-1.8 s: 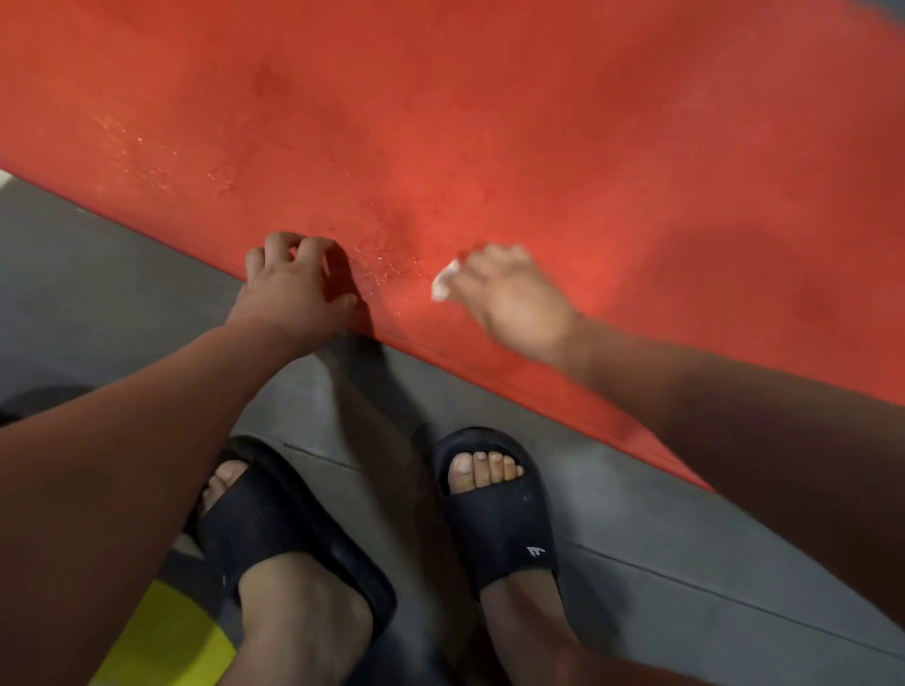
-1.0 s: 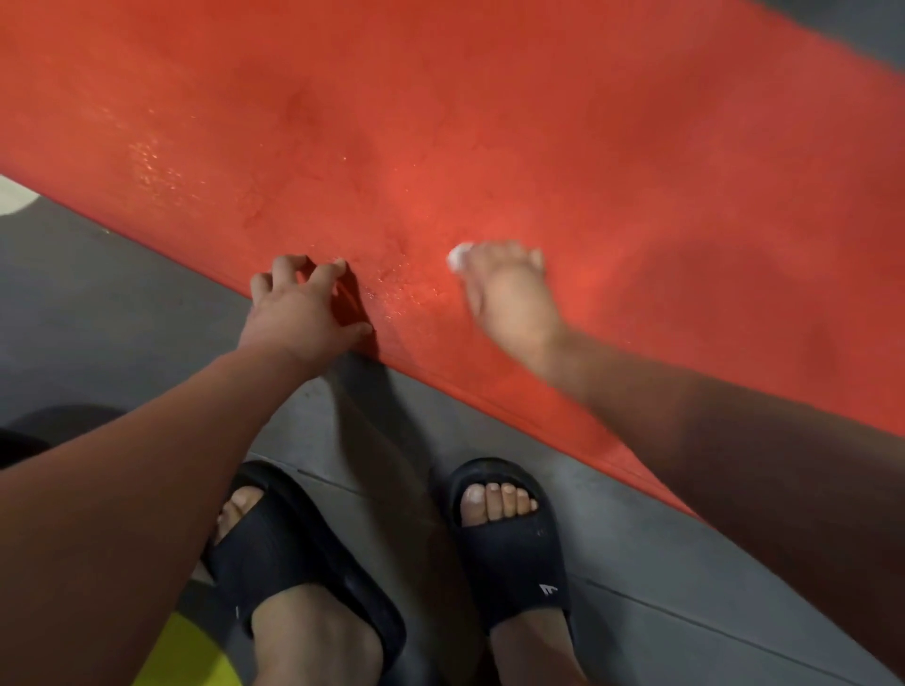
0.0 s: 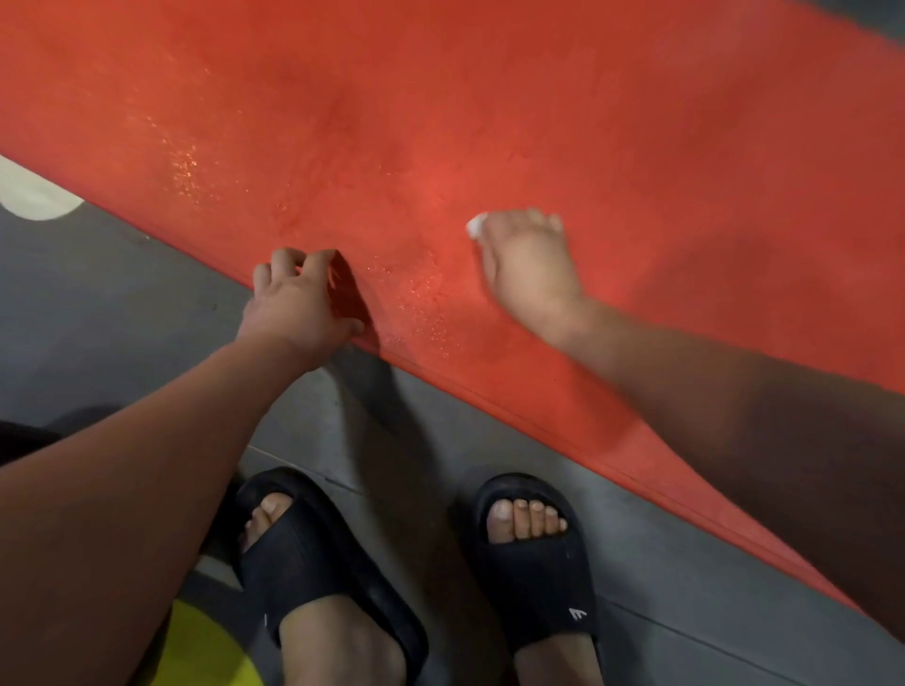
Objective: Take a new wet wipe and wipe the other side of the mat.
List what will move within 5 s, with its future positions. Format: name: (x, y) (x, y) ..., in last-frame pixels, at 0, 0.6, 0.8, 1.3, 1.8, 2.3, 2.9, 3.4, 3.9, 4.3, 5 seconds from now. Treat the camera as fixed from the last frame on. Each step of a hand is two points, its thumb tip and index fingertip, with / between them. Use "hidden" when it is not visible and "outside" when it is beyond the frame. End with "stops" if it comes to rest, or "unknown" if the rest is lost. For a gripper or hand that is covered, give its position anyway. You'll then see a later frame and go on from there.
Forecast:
white wet wipe: (478, 226) (406, 296) (404, 276) (379, 271) (363, 257) (342, 253) (337, 181) (322, 171) (316, 147) (291, 247) (298, 99)
left hand: (359, 323)/(329, 248) (328, 309)/(317, 242) (325, 310)/(316, 242) (325, 309)/(286, 232) (326, 306)/(288, 229) (293, 291)/(257, 220) (253, 274)/(255, 216) (264, 280)/(194, 194) (264, 277)/(194, 192) (266, 281)/(198, 194) (205, 275)/(202, 199)
right hand: (491, 243)/(479, 235) (426, 317)/(408, 307) (427, 287)/(413, 283) (404, 280)/(389, 279) (387, 266)/(373, 265) (367, 258)/(355, 260) (355, 187)/(348, 185) (340, 177)/(327, 175) (335, 153)/(330, 150) (320, 252)/(307, 253) (315, 103)/(307, 99)

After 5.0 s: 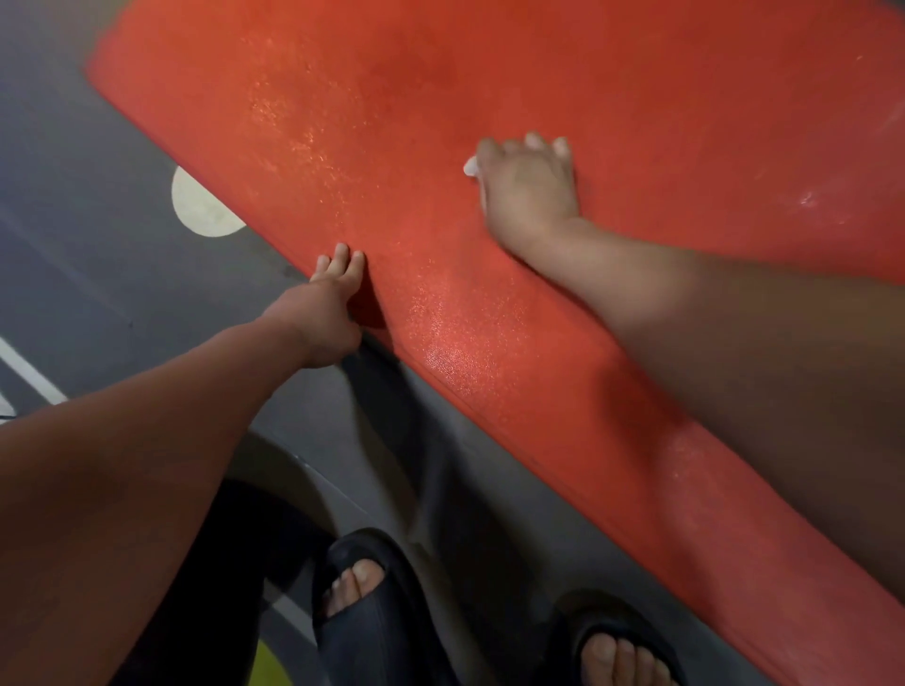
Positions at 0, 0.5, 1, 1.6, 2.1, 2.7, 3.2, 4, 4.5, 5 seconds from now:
white wet wipe: (472, 167) (548, 271) (601, 332) (687, 316) (723, 330) (785, 344) (769, 299) outside outside (869, 132)
left hand: (345, 327)/(356, 248) (415, 302)/(369, 263) (577, 289)/(566, 244) (694, 285)/(644, 214) (655, 325)/(642, 209) (651, 322)/(638, 210) (682, 275)/(654, 176) (664, 265)/(652, 126) (668, 266)/(657, 128) (670, 264)/(664, 122)
right hand: (490, 174)/(480, 167) (562, 289)/(552, 283) (621, 348)/(611, 344) (704, 338)/(693, 328) (739, 352)/(725, 340) (794, 367)/(783, 355) (775, 320)/(764, 313) outside outside (879, 142)/(871, 150)

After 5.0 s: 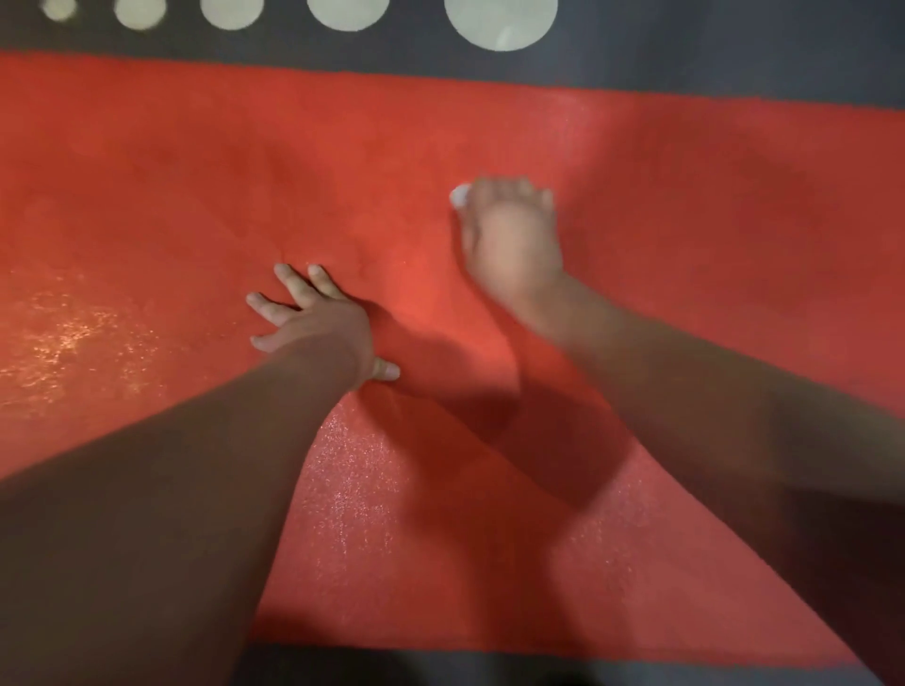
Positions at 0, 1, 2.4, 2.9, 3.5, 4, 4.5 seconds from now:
white wet wipe: (461, 197) (412, 150) (549, 163) (561, 198) (516, 281) (388, 256) (375, 271)
left hand: (401, 374)/(312, 262) (398, 379)/(311, 263) (403, 373)/(313, 263) (405, 371)/(311, 266) (401, 369)/(310, 266) (322, 367)/(232, 268) (324, 375)/(232, 276)
right hand: (471, 204)/(475, 205) (423, 161)/(427, 160) (559, 177)/(558, 177) (571, 214)/(574, 210) (529, 296)/(530, 293) (394, 286)/(406, 274) (376, 286)/(378, 275)

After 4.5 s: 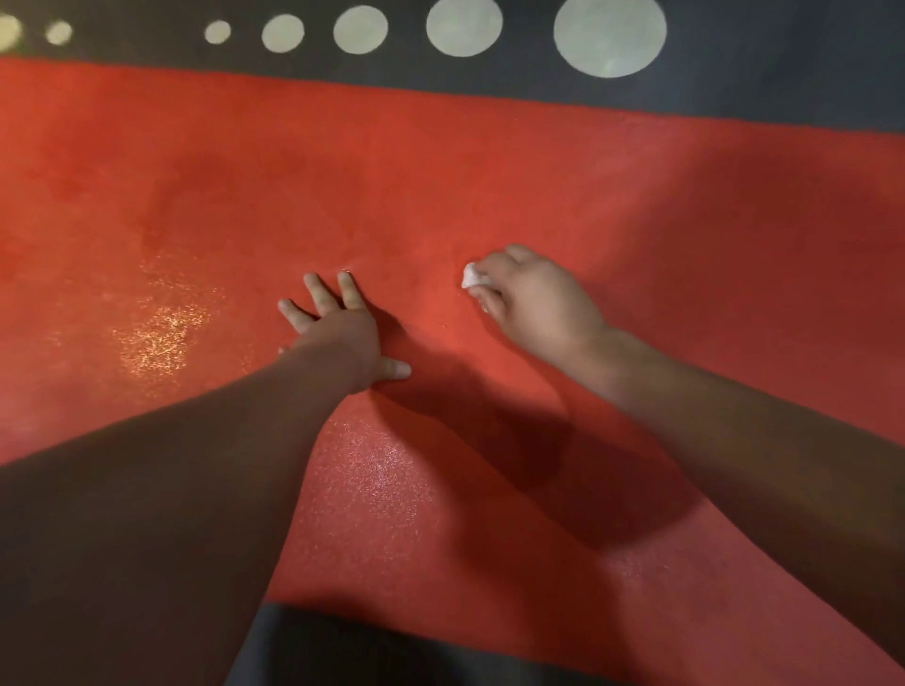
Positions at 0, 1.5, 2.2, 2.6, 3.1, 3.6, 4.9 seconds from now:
white wet wipe: (474, 277) (402, 280) (532, 106) (532, 94) (630, 113) (586, 132) (373, 224)
left hand: (411, 370)/(339, 272) (410, 378)/(342, 274) (408, 375)/(339, 272) (408, 376)/(340, 271) (410, 375)/(341, 270) (409, 376)/(341, 268) (354, 373)/(280, 267)
right hand: (474, 291)/(475, 281) (419, 287)/(411, 286) (541, 92)/(548, 111) (542, 104)/(537, 112) (637, 107)/(646, 118) (600, 135)/(602, 137) (386, 229)/(377, 228)

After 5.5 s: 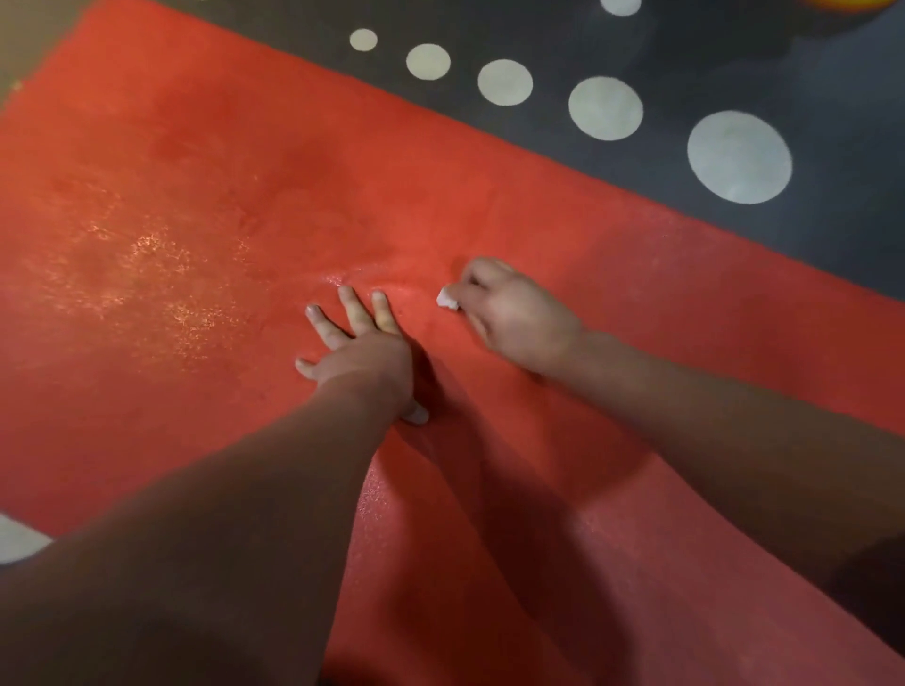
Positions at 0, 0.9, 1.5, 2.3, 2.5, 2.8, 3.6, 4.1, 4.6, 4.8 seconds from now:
white wet wipe: (447, 298) (431, 231) (491, 149) (406, 307) (478, 212) (442, 326) (390, 343) (402, 319) (446, 339) (421, 419)
left hand: (426, 423)/(373, 292) (427, 420)/(373, 291) (429, 419)/(372, 289) (428, 422)/(375, 289) (424, 423)/(378, 287) (426, 426)/(379, 289) (312, 458)/(281, 326) stops
right hand: (463, 306)/(453, 304) (443, 237)/(437, 243) (503, 153)/(496, 159) (421, 309)/(411, 309) (491, 219)/(478, 219) (451, 335)/(440, 329) (410, 356)/(395, 350) (419, 326)/(399, 320) (466, 345)/(451, 340) (438, 430)/(427, 424)

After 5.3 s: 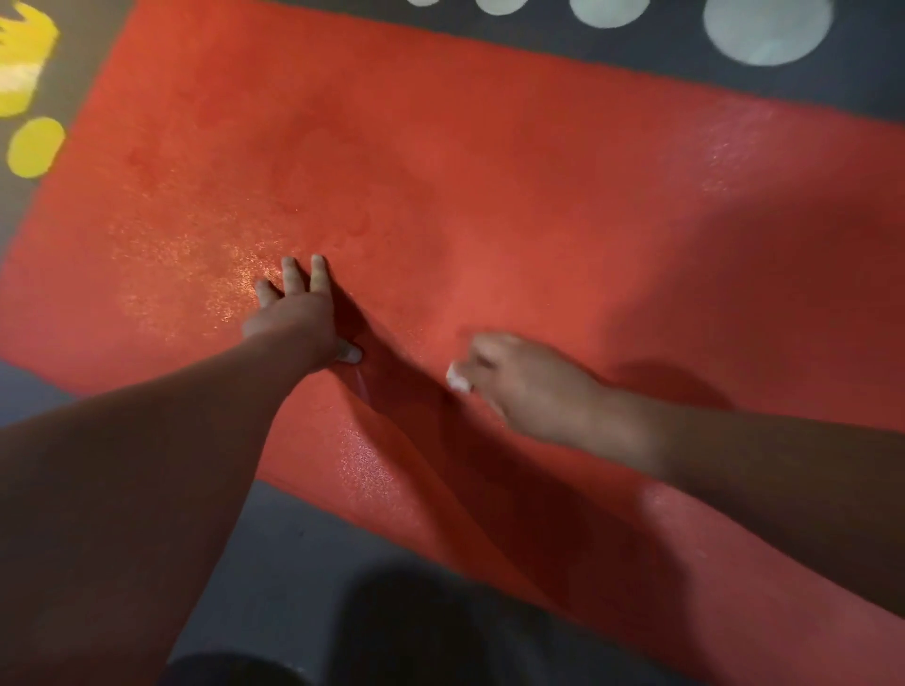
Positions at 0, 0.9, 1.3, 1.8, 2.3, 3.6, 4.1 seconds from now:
white wet wipe: (458, 378) (518, 374) (558, 344) (485, 327) (427, 298) (379, 295) (368, 282)
left hand: (357, 359)/(314, 254) (439, 378)/(373, 293) (435, 378)/(371, 293) (344, 402)/(290, 327) (338, 405)/(295, 320) (305, 417)/(270, 317) (262, 433)/(242, 324)
right hand: (480, 388)/(459, 382) (532, 386)/(525, 378) (580, 353)/(562, 339) (502, 340)/(492, 329) (446, 308)/(433, 301) (393, 301)/(382, 294) (390, 286)/(371, 282)

